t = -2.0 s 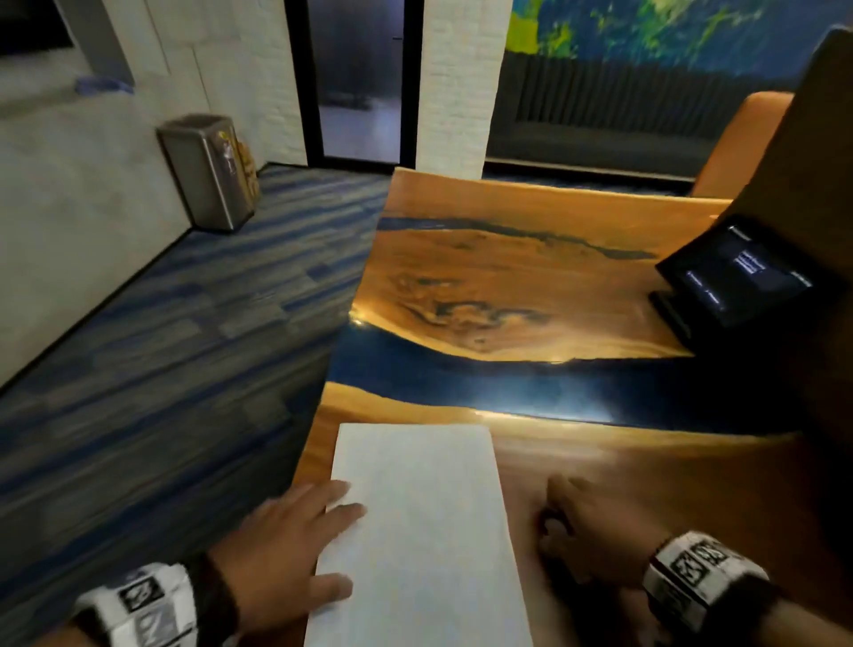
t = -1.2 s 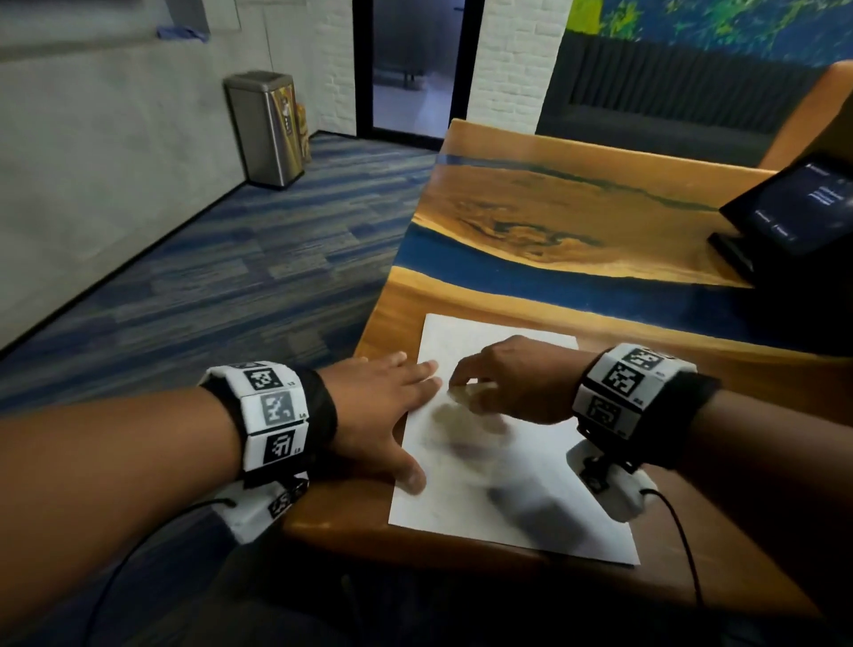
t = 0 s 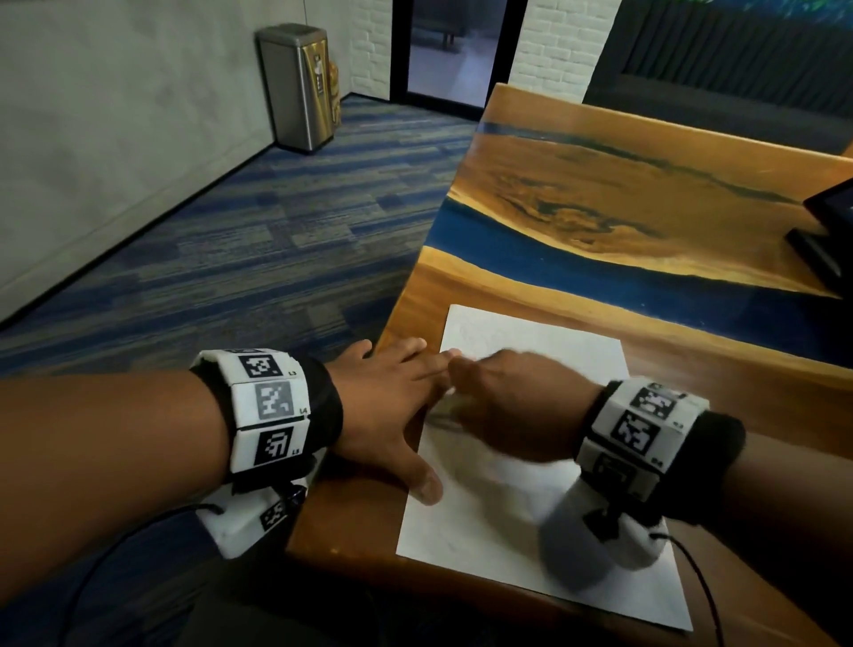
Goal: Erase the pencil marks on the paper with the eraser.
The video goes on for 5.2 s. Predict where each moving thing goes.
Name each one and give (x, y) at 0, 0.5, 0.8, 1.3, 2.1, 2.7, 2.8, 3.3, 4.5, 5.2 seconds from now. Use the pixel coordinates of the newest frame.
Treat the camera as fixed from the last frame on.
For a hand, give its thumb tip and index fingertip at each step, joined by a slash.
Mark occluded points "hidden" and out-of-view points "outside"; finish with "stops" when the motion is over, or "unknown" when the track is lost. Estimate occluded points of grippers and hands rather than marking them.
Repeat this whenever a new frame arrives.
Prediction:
white sheet of paper: (540, 454) (542, 446) (540, 445) (539, 441) stops
left hand: (442, 495)/(467, 365) (431, 511)/(471, 374) (429, 515)/(469, 376) (429, 516)/(471, 376) (419, 528)/(468, 387) (421, 526)/(468, 385) (420, 529)/(469, 387) (425, 535)/(469, 390) (419, 538)/(475, 393) (422, 535)/(488, 405)
right hand: (448, 405)/(449, 382) (476, 399)/(468, 386) (480, 400)/(469, 388) (459, 448)/(455, 434) (443, 487)/(429, 466) (464, 472)/(455, 455) (469, 452)/(463, 434) (478, 467)/(463, 441) (483, 455)/(475, 433) (476, 536)/(462, 509)

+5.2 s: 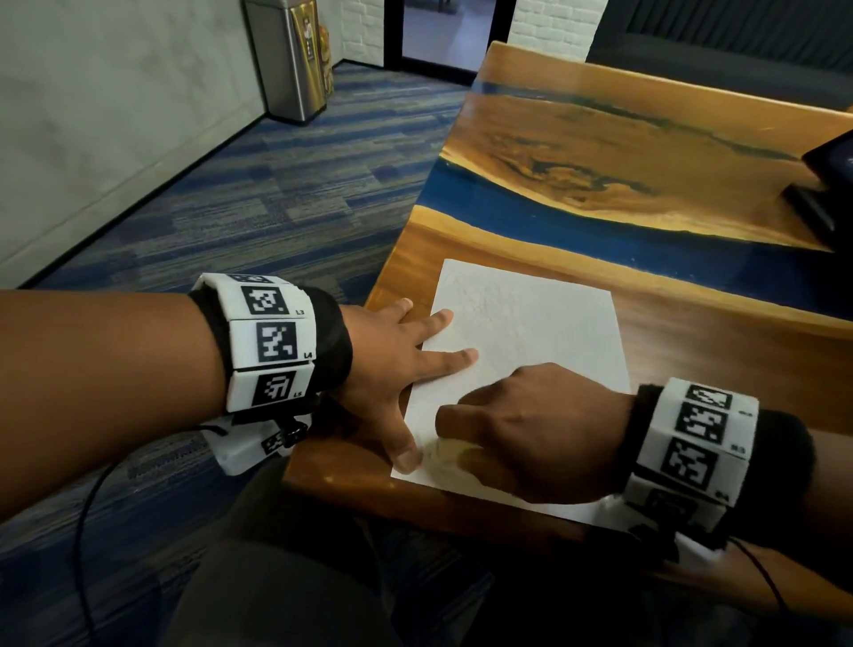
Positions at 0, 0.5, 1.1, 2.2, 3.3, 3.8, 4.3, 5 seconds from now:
white sheet of paper: (528, 387) (523, 375) (522, 374) (510, 358) (489, 345) (527, 396) (539, 422) (538, 420)
left hand: (410, 466)/(474, 350) (425, 468)/(471, 344) (427, 468)/(472, 341) (448, 464)/(488, 354) (464, 473)/(516, 376) (436, 493)/(502, 386) (427, 461)/(470, 342) (430, 461)/(479, 345)
right hand: (459, 462)/(447, 441) (463, 439)/(456, 419) (452, 468)/(444, 447) (483, 438)/(488, 409) (502, 438)/(489, 405) (523, 403)/(519, 387) (478, 434)/(472, 418) (475, 451)/(461, 429)

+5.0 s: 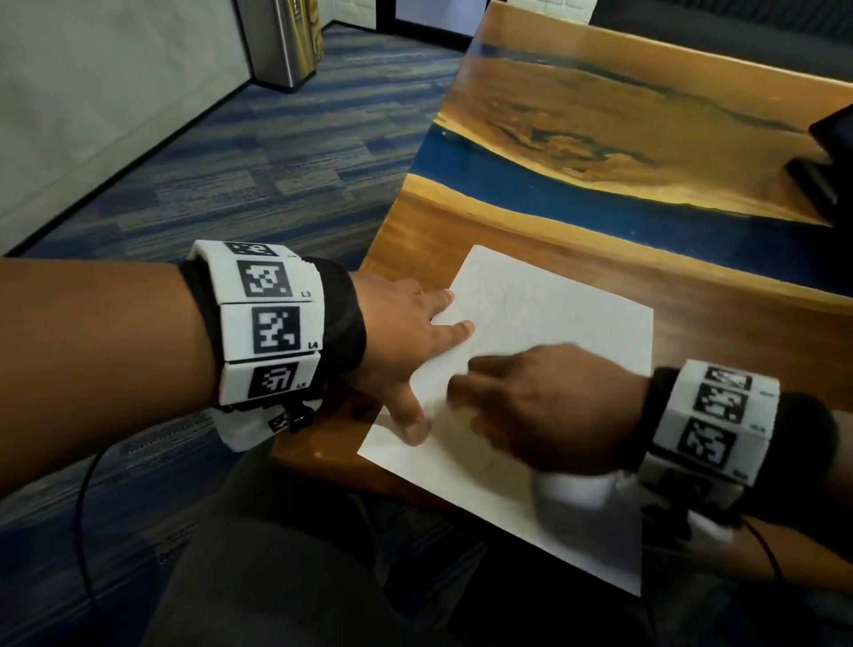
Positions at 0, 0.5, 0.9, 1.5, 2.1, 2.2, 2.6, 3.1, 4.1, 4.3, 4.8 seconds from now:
left hand: (422, 436)/(474, 319) (411, 417)/(469, 316) (425, 448)/(473, 318) (424, 449)/(475, 319) (427, 449)/(485, 326) (428, 449)/(486, 326) (431, 448)/(486, 324) (441, 461)/(484, 332) (443, 458)/(481, 322) (444, 456)/(482, 322) (445, 456)/(494, 327)
right hand: (469, 426)/(455, 404) (494, 364)/(486, 346) (456, 434)/(442, 414) (455, 441)/(434, 420) (473, 447)/(457, 425) (491, 384)/(486, 365) (460, 437)/(457, 410) (488, 367)/(485, 358) (488, 387)/(490, 380) (495, 378)/(499, 371) (477, 441)/(475, 430)

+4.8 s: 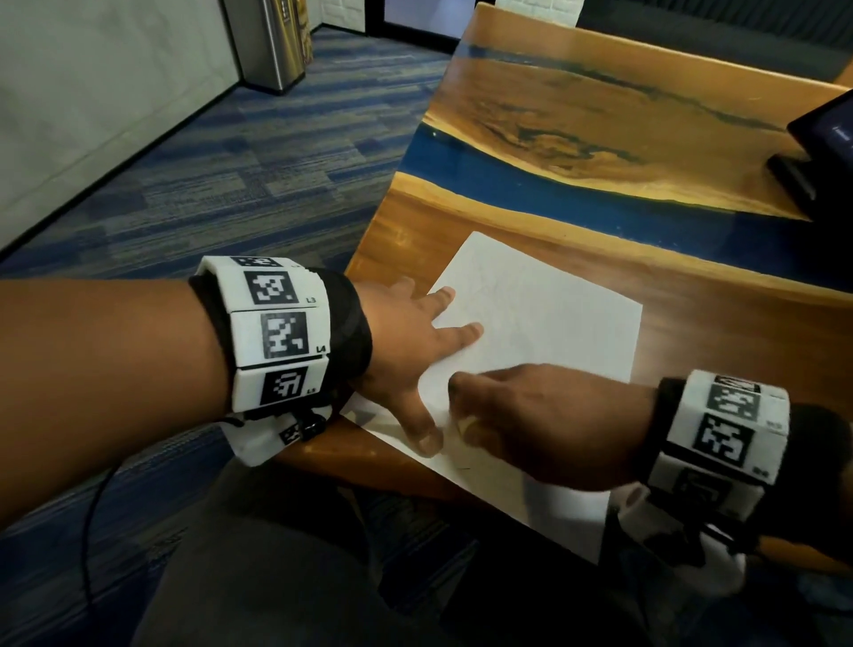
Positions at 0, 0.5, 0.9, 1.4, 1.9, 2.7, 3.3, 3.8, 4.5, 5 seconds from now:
white sheet of paper: (517, 374) (518, 375) (517, 376) (515, 374) (517, 374) (515, 374) (516, 373) (499, 346) stops
small eraser: hidden (502, 337) (492, 375) (477, 428) (476, 431) (475, 437) (478, 443) (517, 358) hidden hidden
left hand: (435, 447)/(482, 321) (430, 452)/(484, 328) (427, 456)/(482, 326) (444, 452)/(486, 321) (442, 453)/(486, 324) (448, 453)/(499, 329) (445, 453)/(497, 326) (454, 443)/(479, 318) (451, 450)/(499, 329) (453, 452)/(513, 341)
right hand: (466, 431)/(465, 421) (491, 351)/(494, 342) (479, 401)/(473, 384) (476, 438)/(469, 421) (489, 365)/(493, 351) (472, 459)/(463, 435) (475, 455)/(461, 434) (507, 383)/(505, 370) (492, 393)/(480, 373) (488, 439)/(473, 419)

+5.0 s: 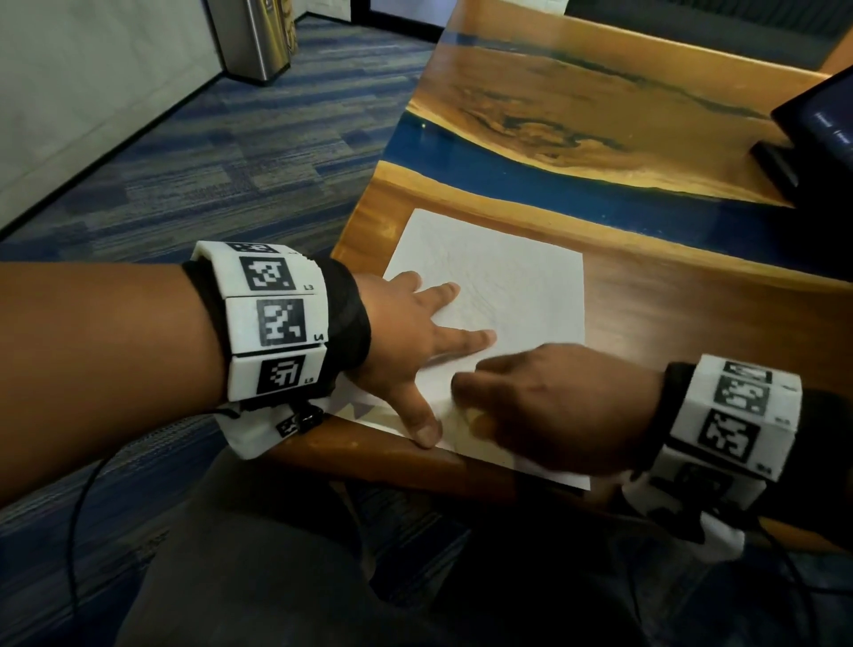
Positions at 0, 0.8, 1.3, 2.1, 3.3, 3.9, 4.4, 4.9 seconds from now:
small eraser: hidden hidden (526, 346) hidden hidden hidden (531, 363) (538, 355)
left hand: (435, 441)/(495, 330) (449, 443)/(497, 326) (455, 444)/(502, 328) (469, 442)/(515, 333) (467, 450)/(514, 342) unknown
right hand: (468, 426)/(454, 408) (485, 412)/(479, 395) (512, 366)/(518, 356) (491, 411)/(471, 386) (515, 391)/(498, 375) unknown

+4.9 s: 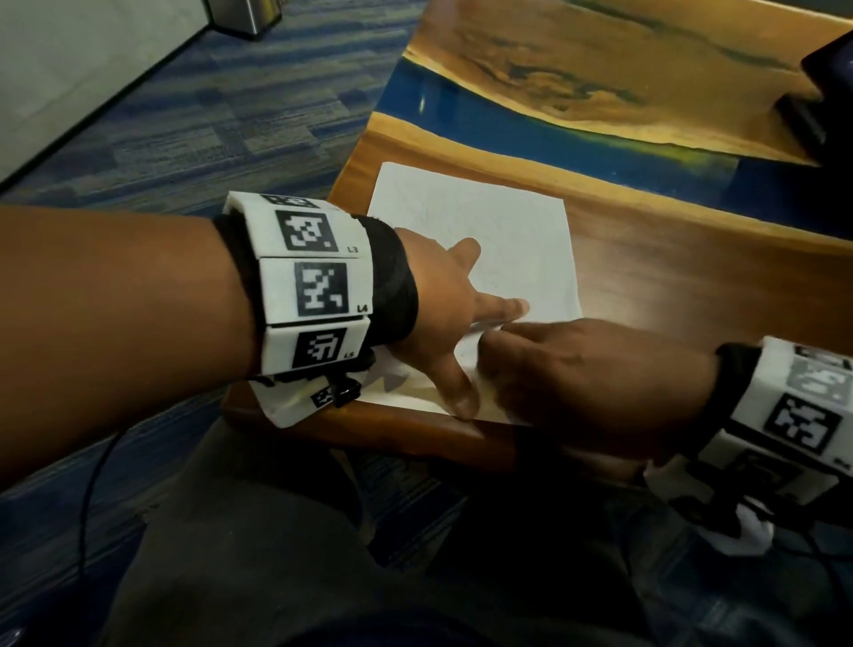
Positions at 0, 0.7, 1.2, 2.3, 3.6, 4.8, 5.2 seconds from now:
left hand: (488, 413)/(530, 295) (488, 407)/(517, 295) (492, 413)/(534, 291) (459, 418)/(507, 284) (468, 414)/(513, 287) (480, 420)/(524, 294) (484, 420)/(534, 298)
right hand: (497, 398)/(479, 369) (534, 334)/(532, 318) (505, 408)/(490, 378) (524, 340)/(517, 326) (499, 376)/(495, 365) (516, 371)/(500, 350) (541, 336)/(521, 318)

